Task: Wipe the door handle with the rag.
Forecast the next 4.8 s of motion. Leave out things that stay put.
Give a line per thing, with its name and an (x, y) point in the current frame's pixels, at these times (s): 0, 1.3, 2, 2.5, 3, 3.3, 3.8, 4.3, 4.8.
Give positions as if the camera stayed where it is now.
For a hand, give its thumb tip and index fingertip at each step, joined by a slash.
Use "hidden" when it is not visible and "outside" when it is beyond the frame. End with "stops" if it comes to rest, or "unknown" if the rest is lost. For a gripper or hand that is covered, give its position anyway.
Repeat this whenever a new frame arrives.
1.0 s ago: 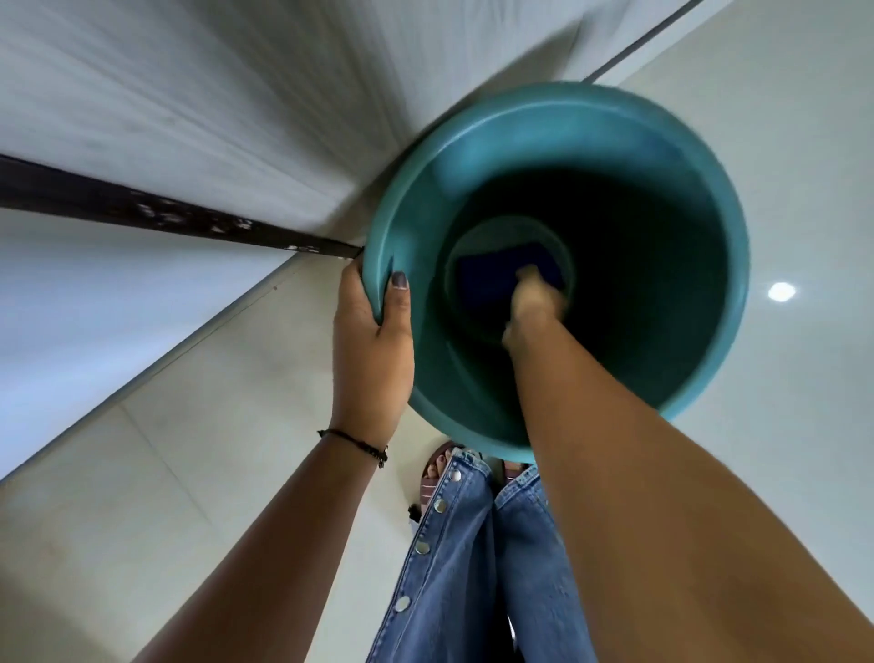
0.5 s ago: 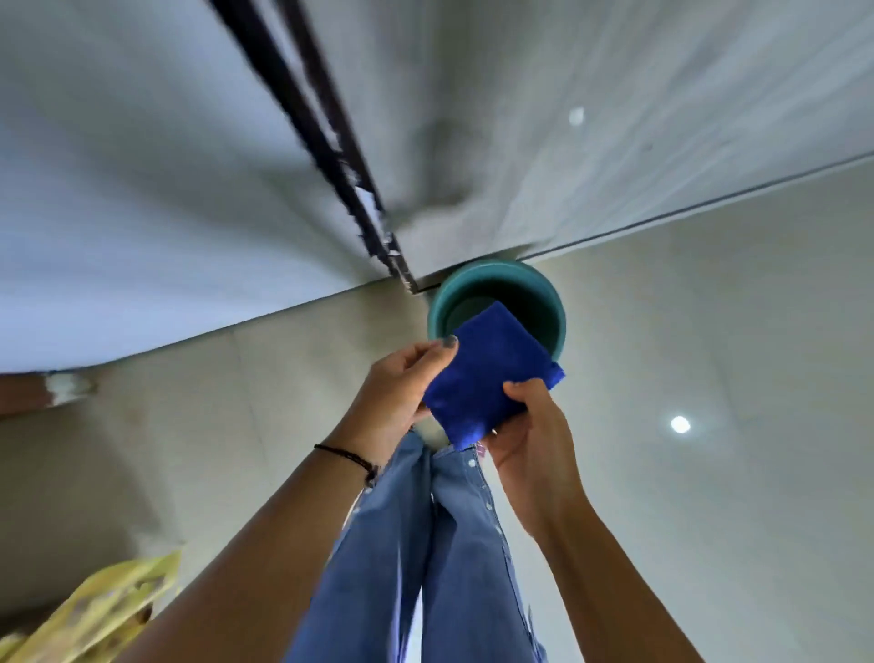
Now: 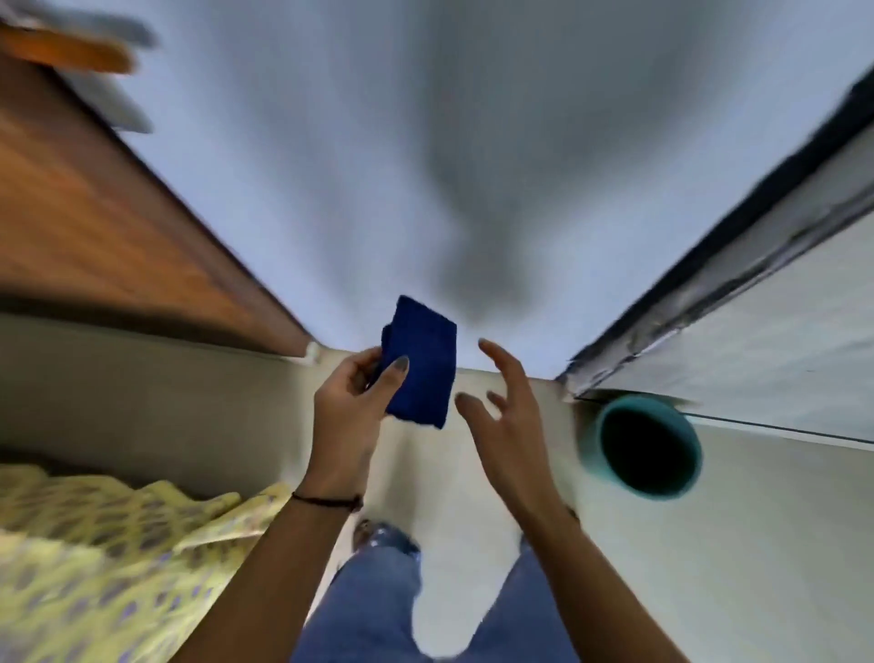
blue rag: (421, 360) outside (26, 41) (21, 44) (65, 47) (35, 39) (130, 87) (157, 100) (80, 71)
left hand: (408, 363)/(400, 349) outside outside outside outside outside outside outside outside
right hand: (462, 394)/(478, 336) (6, 37)/outside (19, 55)/(26, 2) (20, 59)/(23, 7) (40, 39)/(87, 24) (42, 70)/(14, 9) (134, 101)/(134, 51) (138, 95)/(175, 80) (72, 70)/(88, 56)

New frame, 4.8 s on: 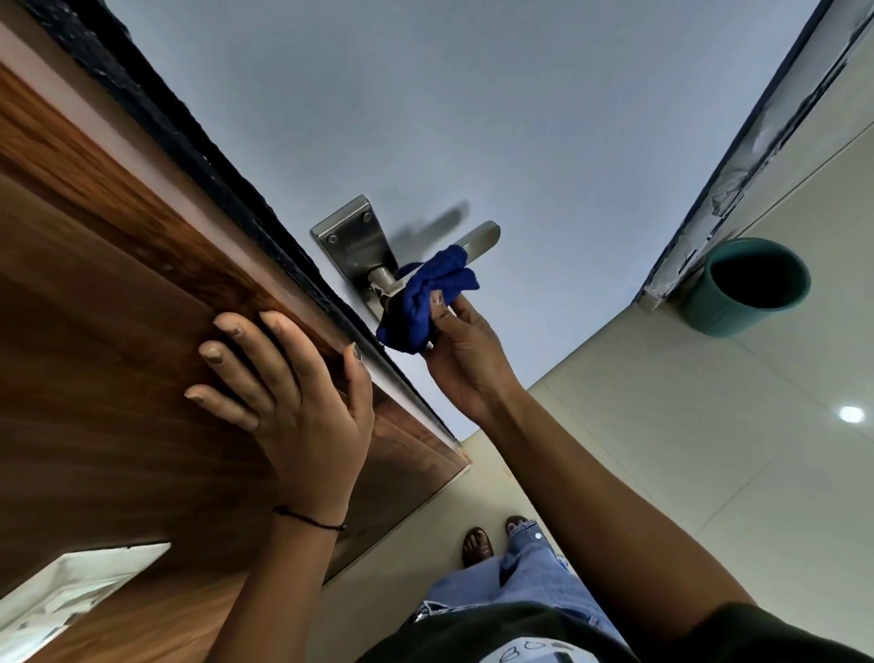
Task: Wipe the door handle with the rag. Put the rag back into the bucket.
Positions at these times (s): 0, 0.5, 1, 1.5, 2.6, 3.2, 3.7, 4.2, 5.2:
blue rag: (423, 298) (378, 332) (419, 327) (413, 316) (482, 286) (403, 316) (494, 353) outside outside
left hand: (336, 340)/(246, 306) (342, 341)/(258, 311) (339, 337)/(251, 300) (338, 341)/(251, 302) (339, 344)/(253, 314) (337, 341)/(254, 312) (434, 356)/(375, 296) outside outside
right hand: (425, 300)/(415, 283) (391, 339)/(383, 315) (419, 337)/(421, 293) (414, 322)/(408, 277) (489, 272)/(480, 256) (408, 307)/(406, 285) (504, 337)/(510, 319) outside outside

